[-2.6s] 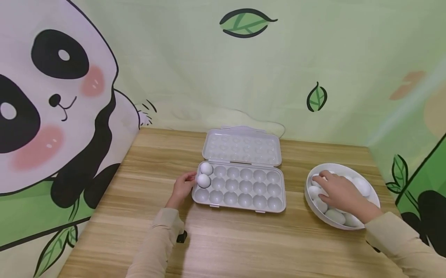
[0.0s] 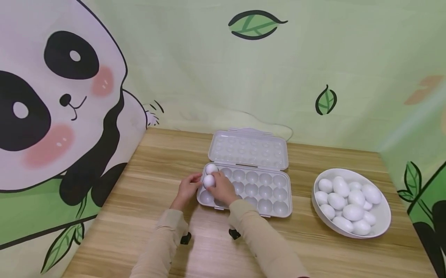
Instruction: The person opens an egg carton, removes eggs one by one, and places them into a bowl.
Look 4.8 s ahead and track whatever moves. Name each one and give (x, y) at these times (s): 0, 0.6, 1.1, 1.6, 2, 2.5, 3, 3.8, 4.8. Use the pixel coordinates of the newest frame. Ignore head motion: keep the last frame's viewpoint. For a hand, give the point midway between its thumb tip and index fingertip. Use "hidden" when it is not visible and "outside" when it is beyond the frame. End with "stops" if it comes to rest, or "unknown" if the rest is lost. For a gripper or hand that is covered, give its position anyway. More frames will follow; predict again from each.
white egg: (209, 181) (226, 171) (258, 160) (318, 160) (359, 175) (369, 192) (372, 199) (373, 205) (376, 210)
right hand: (208, 178) (223, 169) (252, 158) (305, 157) (340, 172) (355, 187) (358, 195) (360, 200) (337, 176)

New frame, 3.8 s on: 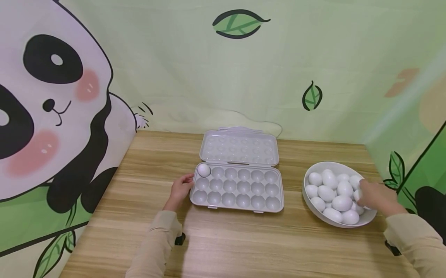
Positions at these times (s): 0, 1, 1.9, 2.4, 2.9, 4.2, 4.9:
white egg: (204, 170) (204, 170) (204, 170) (204, 170) (203, 171) (221, 154) (279, 139)
right hand: (348, 192) (325, 170) (214, 166) (203, 169) (201, 167) (218, 153) (271, 140)

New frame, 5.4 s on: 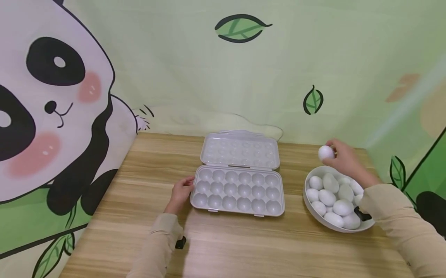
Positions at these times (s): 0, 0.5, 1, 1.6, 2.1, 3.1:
white egg: (326, 154) (339, 163) (339, 168) (338, 171) (334, 170) hidden
right hand: (314, 152) (326, 161) (327, 166) stops

